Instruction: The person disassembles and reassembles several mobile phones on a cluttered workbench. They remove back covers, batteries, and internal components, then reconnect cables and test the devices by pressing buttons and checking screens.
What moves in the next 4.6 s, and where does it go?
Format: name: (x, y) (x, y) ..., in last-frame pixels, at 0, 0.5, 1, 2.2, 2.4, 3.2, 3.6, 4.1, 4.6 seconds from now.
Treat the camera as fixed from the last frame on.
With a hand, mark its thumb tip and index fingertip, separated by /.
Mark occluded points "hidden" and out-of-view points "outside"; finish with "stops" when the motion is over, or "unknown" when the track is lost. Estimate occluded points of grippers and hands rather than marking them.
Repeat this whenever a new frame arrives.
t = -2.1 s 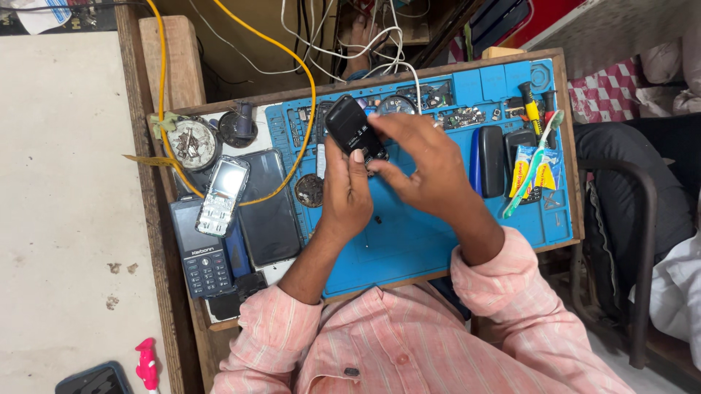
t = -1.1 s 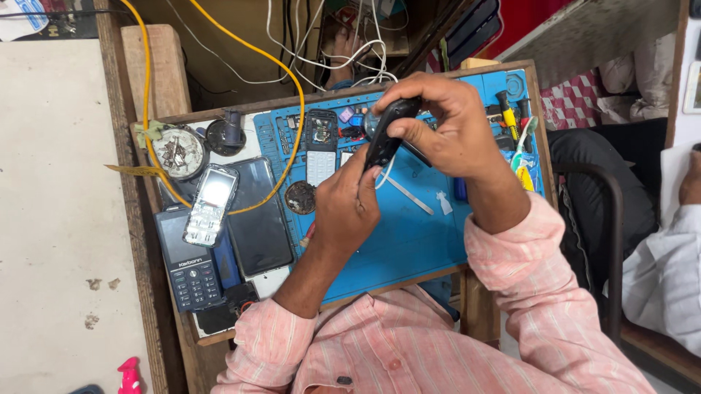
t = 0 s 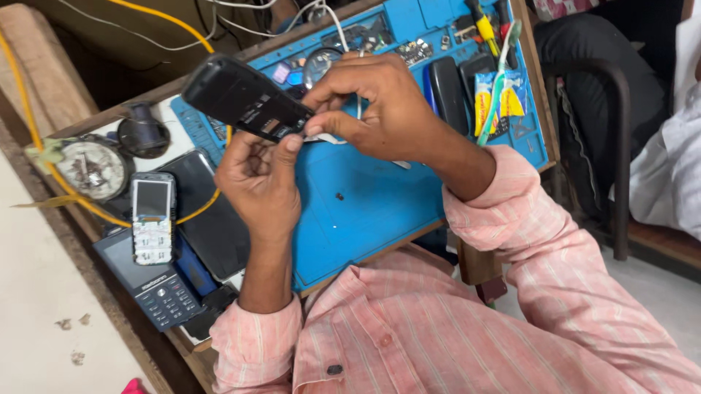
black keypad phone: (250, 101) (123, 166) (203, 126) (290, 168) (281, 164) (231, 153) (240, 108) (243, 102) (250, 107)
white charging cable: (337, 27) (261, 79) (292, 58) (309, 51) (311, 45) (323, 48) (313, 38) (288, 8) (333, 36)
phone battery: hidden (318, 128) (353, 135) (383, 98) (381, 106) (373, 110) (308, 105) (264, 120) hidden
left hand: (293, 135)/(279, 127) (188, 153)/(136, 135) (271, 145)/(192, 96) (324, 167)/(282, 110) (321, 164)/(270, 105) (291, 165)/(214, 102) (270, 157)/(282, 112) (267, 144)/(272, 101) (269, 146)/(261, 96)
right hand: (310, 132)/(309, 107) (352, 157)/(343, 132) (351, 147)/(363, 120) (395, 106)/(379, 88) (381, 112)/(372, 96) (380, 116)/(367, 102) (343, 107)/(319, 87) (259, 123)/(235, 105) (310, 151)/(255, 111)

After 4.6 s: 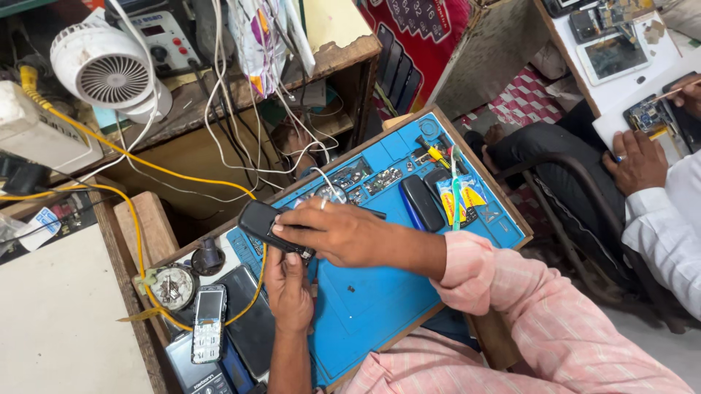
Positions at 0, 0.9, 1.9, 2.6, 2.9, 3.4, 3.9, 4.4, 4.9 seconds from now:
black keypad phone: (276, 230) (297, 240) (220, 266) (335, 241) (338, 243) (331, 243) (345, 238) (352, 246) (350, 245)
white charging cable: (325, 178) (315, 180) (301, 207) (336, 202) (347, 202) (357, 208) (347, 195) (340, 198) (332, 195)
red-handled screwdriver: hidden hidden (323, 316) (420, 199) (395, 202) stops
metal tweezers: (375, 248) (375, 248) (375, 248) (375, 248) (375, 248) (388, 254) (432, 215) (412, 177) (412, 177)
left hand: (291, 254)/(285, 223) (304, 242)/(297, 233) (223, 271)/(213, 259) (339, 248)/(301, 223) (341, 247)/(301, 221) (336, 246)/(292, 225) (348, 244)/(309, 217) (351, 251)/(322, 224) (350, 251)/(320, 223)
right hand: (317, 252)/(277, 231) (327, 238)/(316, 225) (332, 314)/(317, 309) (430, 198)/(421, 191) (408, 255)/(404, 243) (412, 268)/(406, 255) (446, 234)/(451, 230) (374, 248)/(370, 226) (357, 248)/(356, 237)

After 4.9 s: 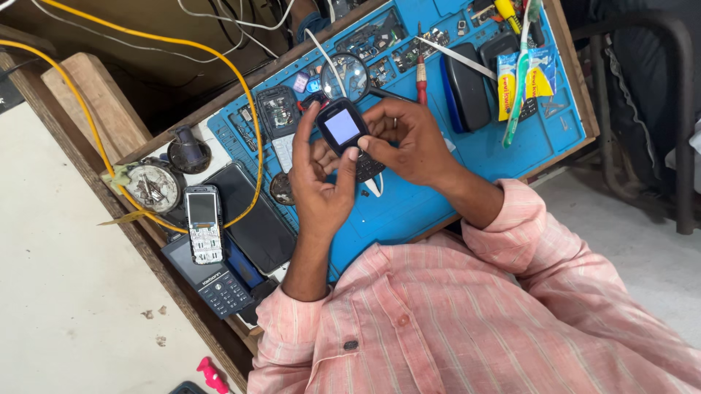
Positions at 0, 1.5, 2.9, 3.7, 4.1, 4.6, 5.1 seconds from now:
black keypad phone: (352, 139) (339, 138) (335, 137) (323, 124) (305, 128) (316, 127) (316, 131)
white charging cable: (330, 63) (349, 62) (351, 66) (339, 54) (350, 55) (346, 54) (341, 49)
black phone back cover: (470, 86) (470, 86) (508, 88) hidden hidden hidden hidden
left hand: (352, 148)/(312, 107) (356, 145)/(303, 105) (322, 144)/(325, 127) (320, 134)/(248, 109) (295, 134)/(250, 108) (303, 131)/(253, 100) (312, 139)/(254, 110)
right hand: (361, 144)/(360, 128) (369, 169)/(363, 142) (549, 97)/(555, 93) (366, 168)/(357, 113) (356, 154)/(367, 136) (370, 142)/(375, 136) (366, 170)/(372, 102)

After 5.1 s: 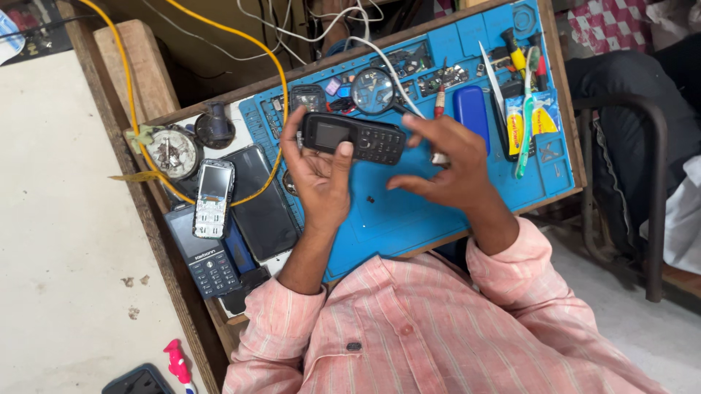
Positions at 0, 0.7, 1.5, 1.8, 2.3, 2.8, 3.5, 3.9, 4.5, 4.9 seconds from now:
black keypad phone: (354, 139) (370, 146) (332, 146) (327, 148) (325, 142) (328, 141) (331, 143) stops
left hand: (350, 144)/(302, 111) (362, 152)/(335, 115) (314, 144)/(307, 120) (312, 141)/(311, 117) (305, 136)/(303, 114) (309, 138)/(296, 114) (318, 138)/(296, 116) (321, 139)/(299, 117) (330, 145)/(299, 117) (330, 146)/(299, 117)
right hand: (391, 181)/(410, 121) (397, 159)/(399, 130) (440, 149)/(417, 138) (415, 145)/(424, 131) (395, 159)/(404, 145) (399, 160)/(401, 151) (411, 154)/(410, 153) (411, 157)/(410, 155) (405, 158)/(410, 147) (404, 157)/(410, 144)

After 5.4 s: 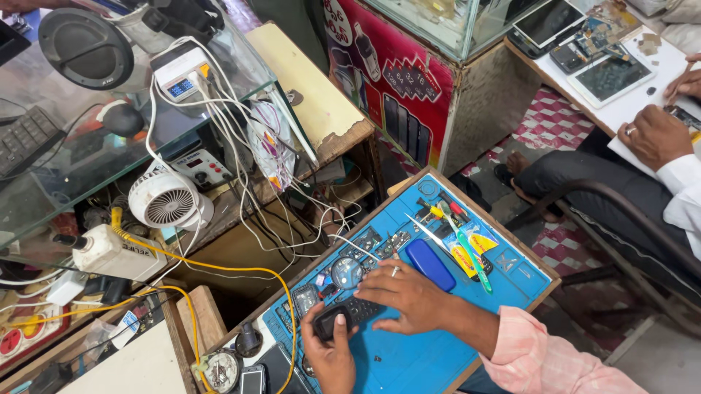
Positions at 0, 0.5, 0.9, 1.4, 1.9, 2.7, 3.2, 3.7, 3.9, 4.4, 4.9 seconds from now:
black keypad phone: (345, 316) (358, 326) (340, 330) (354, 303) stops
white charging cable: (357, 248) (350, 247) (332, 238) (360, 230) stops
bare phone body with white keypad board: (253, 382) (253, 382) (253, 382) outside (279, 387) (336, 272) (377, 255) (359, 281) (364, 276) (361, 291) (364, 291)
black phone front housing with keypad: (307, 301) (307, 301) (307, 301) (307, 301) (307, 301) (307, 301) (313, 291) (308, 289) (308, 291) (327, 295) (352, 293)
left hand: (340, 316)/(323, 303) (301, 350)/(271, 331) outside outside outside (309, 338)/(277, 320) (322, 300)/(289, 277) (316, 303)/(288, 278) (317, 302)/(286, 280) (334, 294)/(325, 279) (365, 301)/(337, 273)
right hand: (374, 328)/(358, 293) (383, 322)/(356, 301) (344, 338)/(314, 315) (273, 388)/(237, 386) (286, 364)/(257, 381) (357, 282)/(328, 260) (390, 255)/(373, 224) (364, 279)/(350, 243) (367, 271)/(352, 239) (362, 278)/(347, 257) (359, 288)/(352, 256)

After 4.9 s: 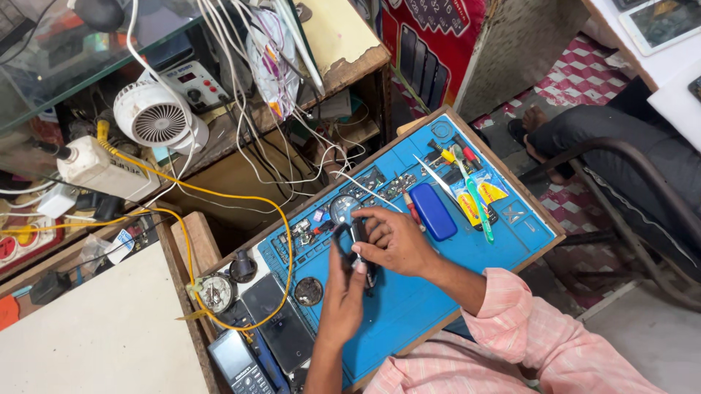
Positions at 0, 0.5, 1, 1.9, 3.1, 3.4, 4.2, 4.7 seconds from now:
bare phone body with white keypad board: (361, 254) (357, 255) (363, 256) (369, 268) (367, 259) (366, 263) (363, 263) (361, 254)
black phone front housing with keypad: (348, 254) (354, 256) (361, 256) (369, 268) (359, 257) (357, 260) (354, 260) (353, 251)
left hand: (362, 264)/(336, 232) (376, 269)/(336, 228) (376, 266)/(345, 224) (372, 270)/(381, 251) (369, 282)/(365, 241) (374, 274)/(366, 256) (362, 277)/(356, 261) (366, 274)/(351, 249)
right hand: (357, 250)/(353, 217) (357, 254)/(347, 217) (364, 256)/(350, 221) (374, 248)/(354, 227) (385, 258)/(380, 245) (392, 255)/(390, 245) (391, 264)/(386, 248) (392, 244)/(385, 227)

